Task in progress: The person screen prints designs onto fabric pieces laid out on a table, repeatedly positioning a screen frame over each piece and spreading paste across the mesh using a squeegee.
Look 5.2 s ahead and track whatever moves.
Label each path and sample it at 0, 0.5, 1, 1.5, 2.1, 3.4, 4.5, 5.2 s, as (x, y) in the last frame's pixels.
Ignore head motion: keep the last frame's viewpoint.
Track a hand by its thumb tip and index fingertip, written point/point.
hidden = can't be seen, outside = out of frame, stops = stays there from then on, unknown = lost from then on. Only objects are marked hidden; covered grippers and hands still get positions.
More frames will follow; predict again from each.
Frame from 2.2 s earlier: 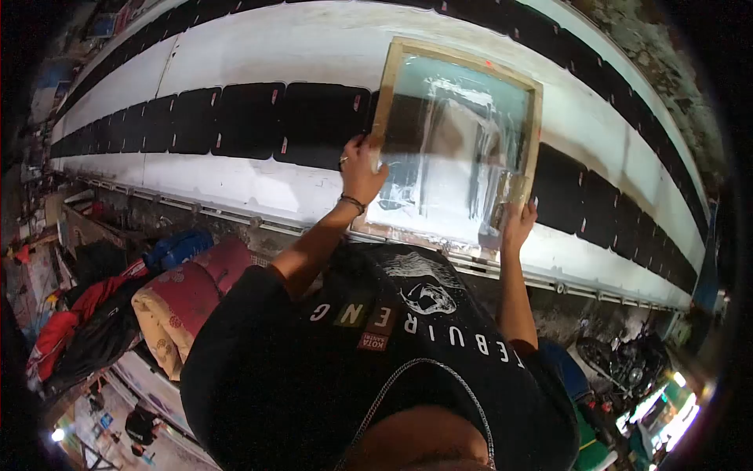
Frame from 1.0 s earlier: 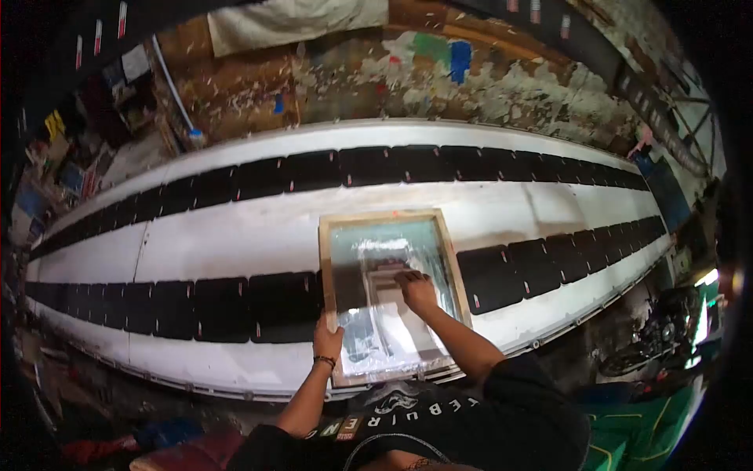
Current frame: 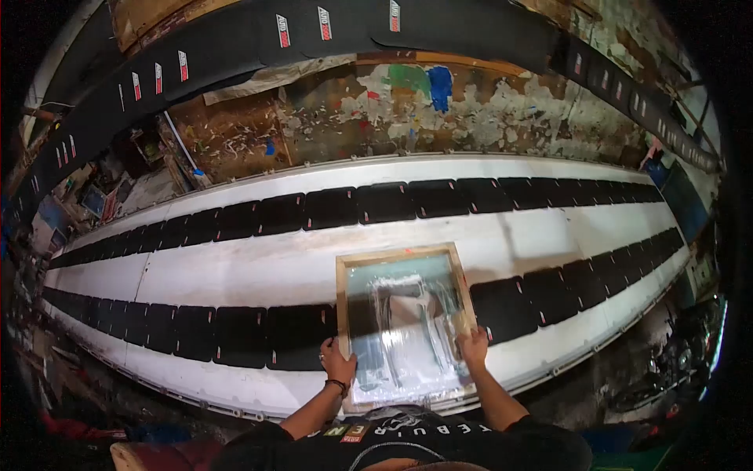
wooden screen printing frame: (407, 326) (403, 320) (405, 325) (413, 326) (476, 315) (475, 313) (536, 297) (533, 295)
wooden squeegee: (460, 325) (395, 329) (414, 385) (453, 306) (526, 309) (483, 300) (563, 297) (542, 336)
left hand: (353, 355)/(336, 338) (392, 336)/(385, 325) (352, 358)/(336, 339) (359, 352)/(344, 335) (431, 351)/(415, 334) (435, 349)/(420, 333) (508, 317)/(496, 301) (542, 341)/(533, 330)
right hand: (460, 335)/(465, 327) (409, 331)/(408, 322) (430, 389)/(422, 376) (454, 314)/(459, 305) (529, 317)/(527, 309) (485, 311)/(479, 299) (566, 303)/(570, 291) (558, 341)/(552, 331)

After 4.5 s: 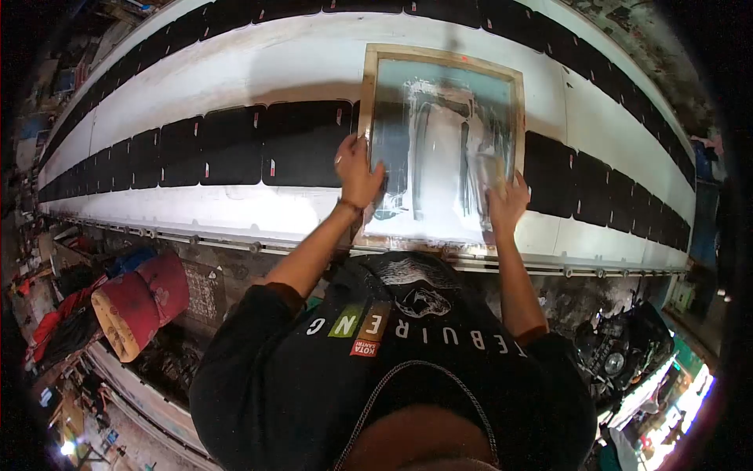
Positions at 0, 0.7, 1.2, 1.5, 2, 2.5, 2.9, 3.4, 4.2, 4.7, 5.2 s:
wooden screen printing frame: (441, 151) (435, 146) (435, 153) (449, 149) (518, 165) (516, 165) (516, 165) (504, 165) (571, 186) (572, 204) (570, 206)
wooden squeegee: (494, 174) (429, 212) (441, 126) (514, 158) (571, 200) (531, 115) (523, 228) (529, 235) (625, 245) (638, 283) (636, 289)
left hand: (380, 162)/(363, 134) (418, 219)/(415, 197) (371, 182)/(354, 157) (382, 180)/(363, 153) (468, 197)/(457, 170) (539, 125)/(530, 92) (521, 239)/(513, 221) (469, 146)/(448, 133) (619, 165)/(579, 85) (569, 117)/(544, 70) (576, 112)/(558, 79)
right hand: (495, 186)/(509, 173) (454, 230)/(451, 212) (452, 141)/(451, 123) (518, 166)/(517, 159) (573, 204)/(569, 199) (539, 125)/(536, 112) (529, 232)/(529, 220) (537, 248)/(538, 232) (632, 253)/(626, 238) (641, 293)/(639, 280) (641, 297)/(638, 285)

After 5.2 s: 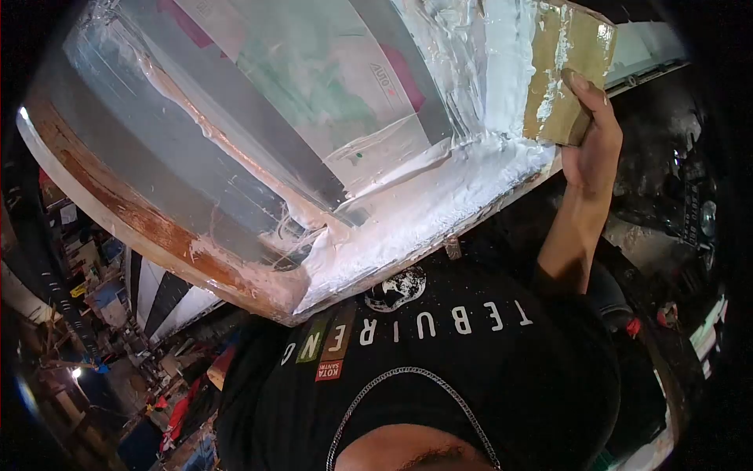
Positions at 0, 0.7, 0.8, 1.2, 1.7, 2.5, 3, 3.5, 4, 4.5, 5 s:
wooden screen printing frame: (306, 106) (304, 107) (303, 107) (302, 105) (303, 105) (306, 104) (363, 49) (371, 79) (372, 76) (375, 81) (377, 83)
wooden squeegee: (555, 73) (547, 67) (546, 66) (544, 60) (546, 58) (541, 57) (497, 34) (462, 56) outside (352, 108) (428, 85)
left hand: (149, 139)/(166, 105) (154, 130)/(176, 93) (154, 128)/(178, 92) (156, 125)/(184, 87) (159, 118)/(192, 80) (167, 118)/(205, 82) (226, 92)/(250, 81) (301, 112)/(300, 120) (300, 114)/(301, 122) (303, 116)/(303, 125) (310, 119)/(306, 129)
right hand: (578, 79)/(560, 64) (570, 73)/(553, 59) (570, 70)/(554, 57) (566, 63)/(549, 51) (568, 63)/(550, 51) (563, 61)/(545, 49) (507, 31)/(498, 25) (465, 70)/(477, 53) (317, 2)/outside (374, 96)/(356, 94) (445, 103)/(447, 87)

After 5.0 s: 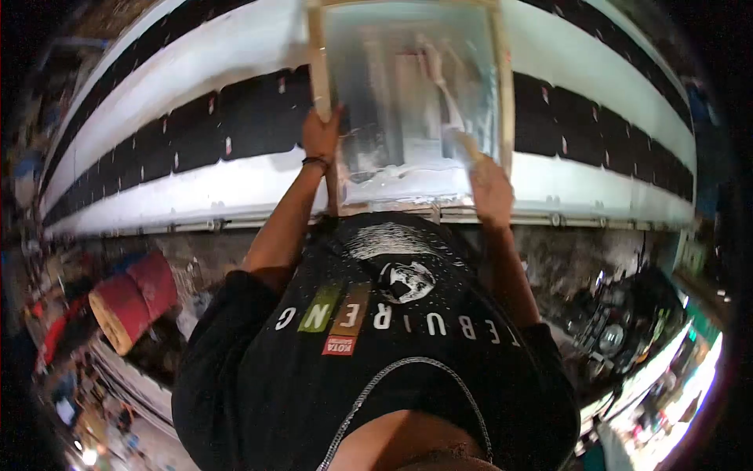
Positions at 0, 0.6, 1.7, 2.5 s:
wooden squeegee: (468, 148) (435, 38) (435, 182) (414, 72)
right hand: (472, 173)/(481, 159) (452, 43)/(441, 32) (443, 199)/(434, 175) (431, 81)/(419, 68)

